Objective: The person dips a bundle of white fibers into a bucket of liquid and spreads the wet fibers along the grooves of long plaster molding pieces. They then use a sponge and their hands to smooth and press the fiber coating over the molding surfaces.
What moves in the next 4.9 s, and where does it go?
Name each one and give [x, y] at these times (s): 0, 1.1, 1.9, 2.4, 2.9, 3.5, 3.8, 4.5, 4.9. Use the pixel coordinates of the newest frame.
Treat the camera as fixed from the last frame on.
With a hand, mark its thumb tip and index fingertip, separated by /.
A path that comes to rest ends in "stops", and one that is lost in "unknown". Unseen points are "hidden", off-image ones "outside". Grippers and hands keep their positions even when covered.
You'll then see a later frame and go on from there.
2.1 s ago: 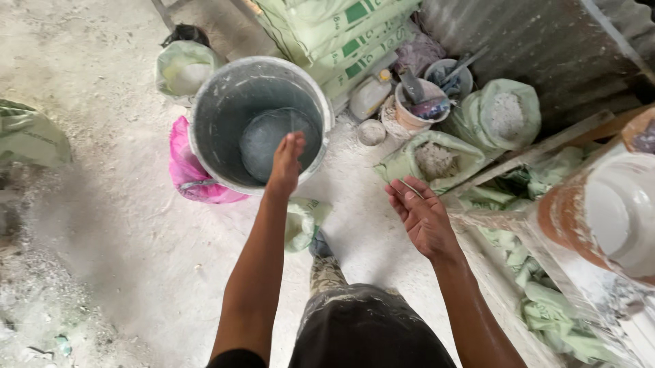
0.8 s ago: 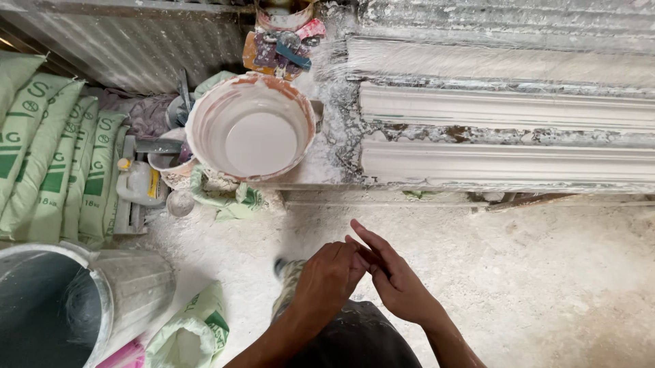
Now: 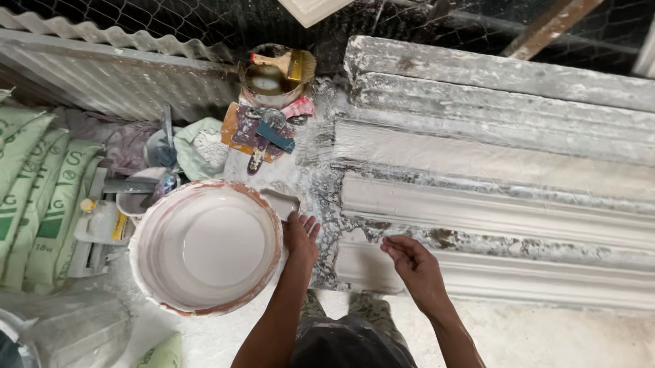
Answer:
small white plastic scoop with black handle: [279, 203] [191, 228] [214, 221] [262, 150] [338, 130] [339, 134] [380, 134] [553, 156] outside
left hand: [292, 210]/[292, 211] [210, 244]/[184, 230] [201, 245]/[198, 232] [253, 172]/[241, 158] [325, 133]/[323, 125] [330, 133]/[326, 124] [372, 131]/[368, 120] [556, 149]/[548, 140] outside
right hand: [393, 252]/[391, 237] [342, 213]/[333, 211] [359, 206]/[349, 204] [418, 197]/[409, 193] [465, 199]/[458, 194] [464, 195]/[457, 190] [488, 204]/[483, 200] [652, 241]/[645, 234] outside

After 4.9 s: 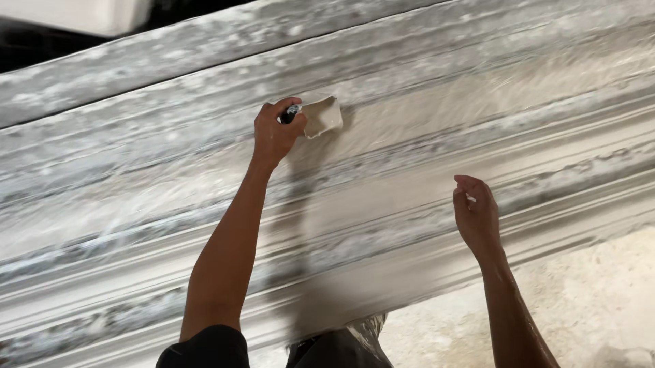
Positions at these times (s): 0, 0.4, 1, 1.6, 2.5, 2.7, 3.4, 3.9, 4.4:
small white plastic scoop with black handle: [319, 117] [456, 78] [617, 26] outside [383, 110] [294, 137] outside outside outside
left hand: [301, 116]/[297, 102] [443, 82]/[436, 66] [612, 32]/[599, 15] outside [404, 128]/[385, 116] [317, 146]/[291, 133] outside outside outside
right hand: [458, 191]/[458, 181] [593, 165]/[588, 157] outside outside [524, 125]/[524, 110] [433, 153]/[428, 139] [204, 216]/[194, 207] [34, 272]/[16, 266] [37, 266]/[27, 256]

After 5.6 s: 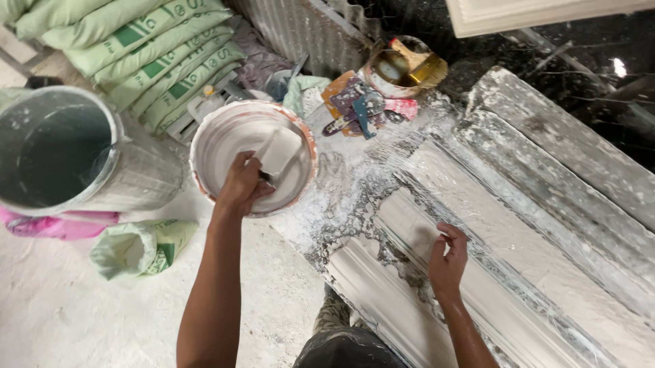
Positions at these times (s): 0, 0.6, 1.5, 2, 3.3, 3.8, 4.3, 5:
small white plastic scoop with black handle: [278, 152] [422, 145] [581, 273] outside outside outside outside outside
left hand: [257, 161]/[258, 153] [395, 142]/[398, 135] [561, 257]/[561, 237] outside outside outside outside outside
right hand: [441, 238]/[441, 227] [503, 306]/[512, 294] outside outside outside outside outside outside

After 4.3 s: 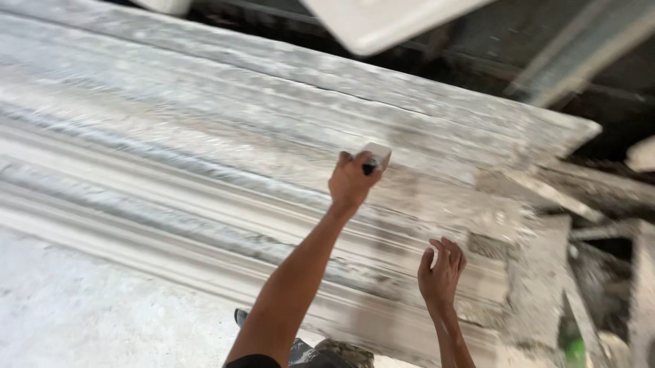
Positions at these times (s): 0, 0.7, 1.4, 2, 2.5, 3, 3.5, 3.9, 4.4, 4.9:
small white plastic scoop with black handle: [377, 156] [86, 94] outside outside outside outside outside outside hidden hidden
left hand: [377, 174]/[370, 155] [119, 117]/[104, 96] outside outside outside outside outside outside outside [7, 154]/outside
right hand: [428, 250]/[431, 241] [183, 169]/[183, 158] [57, 90]/[63, 83] outside outside outside outside outside [9, 97]/[9, 79] [146, 130]/[139, 111]

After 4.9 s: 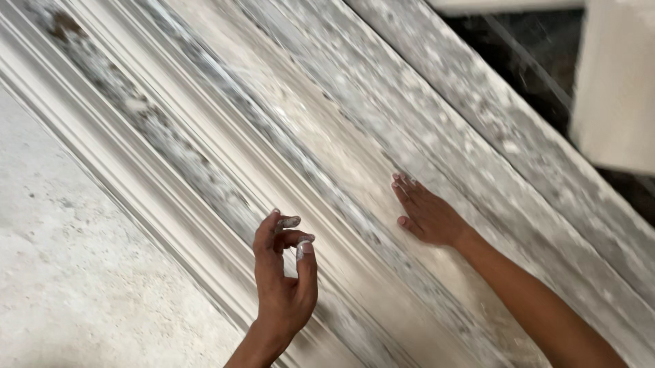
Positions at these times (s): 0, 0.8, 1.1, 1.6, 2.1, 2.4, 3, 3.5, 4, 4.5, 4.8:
left hand: [305, 248]/[276, 213] outside outside outside outside outside outside outside [248, 311]/[216, 284] [152, 161]/[121, 126] [85, 72]/[61, 32]
right hand: [398, 218]/[396, 183] outside outside outside outside outside outside [458, 294]/[470, 256] [341, 176]/[349, 137] [242, 79]/[249, 41] [193, 15]/outside

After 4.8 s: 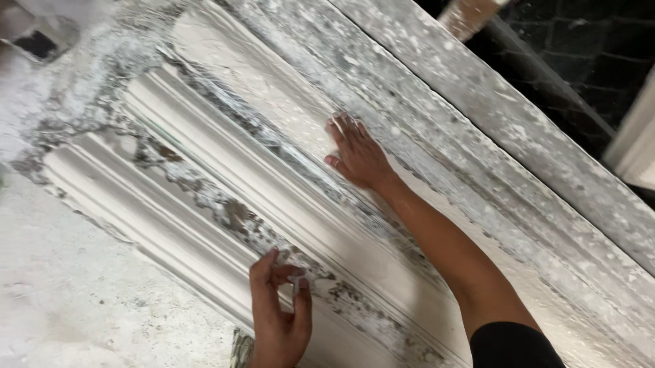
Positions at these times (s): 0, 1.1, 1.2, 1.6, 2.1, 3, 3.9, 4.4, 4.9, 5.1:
left hand: [300, 284]/[275, 252] [277, 262]/[243, 230] [262, 253]/[230, 225] [191, 193]/[171, 174] [154, 151]/[134, 129] [156, 61]/[138, 29] [198, 44]/[210, 46] [213, 42]/[246, 58] [254, 63]/[253, 64] [236, 53]/[231, 52]
right hand: [329, 158]/[334, 122] [351, 185]/[355, 150] [326, 168]/[331, 131] [240, 101]/[243, 60] [198, 51]/[212, 12] [207, 71]/[219, 45] [286, 65]/[276, 91] [327, 125]/[324, 128] [333, 143]/[338, 141] [294, 107]/[311, 97]

